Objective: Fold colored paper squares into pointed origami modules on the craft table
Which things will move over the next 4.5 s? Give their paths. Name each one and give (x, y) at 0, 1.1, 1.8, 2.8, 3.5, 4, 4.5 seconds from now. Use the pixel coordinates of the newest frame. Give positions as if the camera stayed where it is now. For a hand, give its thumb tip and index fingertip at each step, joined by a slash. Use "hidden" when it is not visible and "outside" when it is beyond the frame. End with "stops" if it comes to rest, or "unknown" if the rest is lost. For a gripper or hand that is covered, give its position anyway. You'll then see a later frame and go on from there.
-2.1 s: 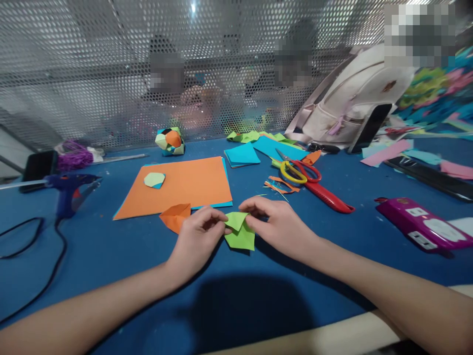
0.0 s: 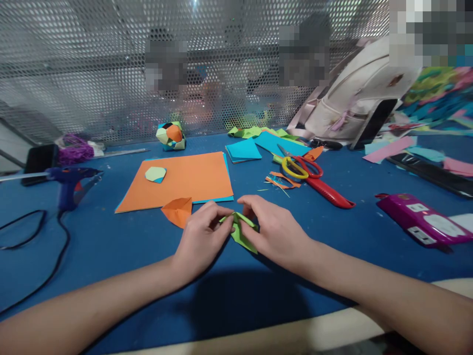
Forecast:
green folded paper: (240, 229) (239, 225) (237, 223) (233, 208) (227, 207) stops
left hand: (231, 217)/(234, 220) (232, 218)/(233, 226) (229, 218)/(230, 225) (234, 208)/(230, 213) (230, 207)/(230, 209) stops
right hand: (241, 220)/(235, 206) (240, 218)/(234, 218) (240, 219)/(236, 223) (235, 214)/(239, 222) (234, 212)/(242, 220) (230, 209)/(232, 217) (227, 207)/(228, 215)

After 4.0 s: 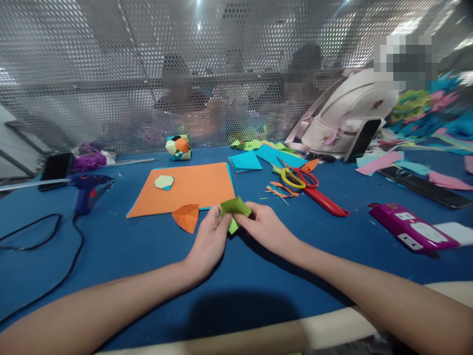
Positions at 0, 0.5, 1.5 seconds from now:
left hand: (233, 213)/(234, 214) (236, 213)/(234, 217) (236, 216)/(238, 223)

